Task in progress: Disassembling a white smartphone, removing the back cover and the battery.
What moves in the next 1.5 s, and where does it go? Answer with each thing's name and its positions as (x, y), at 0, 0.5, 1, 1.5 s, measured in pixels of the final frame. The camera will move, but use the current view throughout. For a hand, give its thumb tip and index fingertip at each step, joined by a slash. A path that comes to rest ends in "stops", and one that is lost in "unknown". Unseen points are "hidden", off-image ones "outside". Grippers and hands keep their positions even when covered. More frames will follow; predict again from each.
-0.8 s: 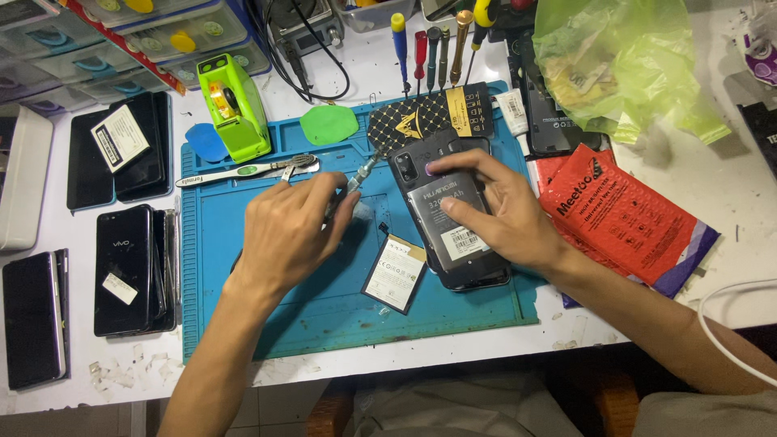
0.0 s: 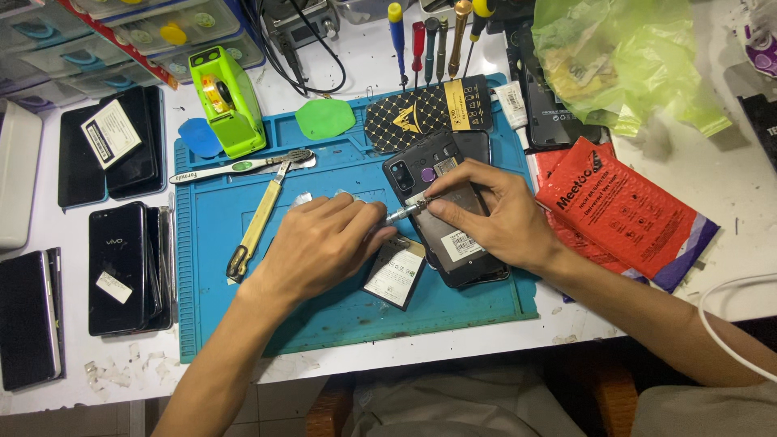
slim metal-tipped hand tool: (391, 218) (387, 216) (371, 197) (380, 206)
left hand: (389, 229)/(382, 223) (383, 223)/(385, 218) (369, 205)/(373, 194) (375, 210)/(385, 197)
right hand: (435, 210)/(428, 195) (433, 216)/(422, 192) (444, 212)/(443, 160) (436, 211)/(429, 195)

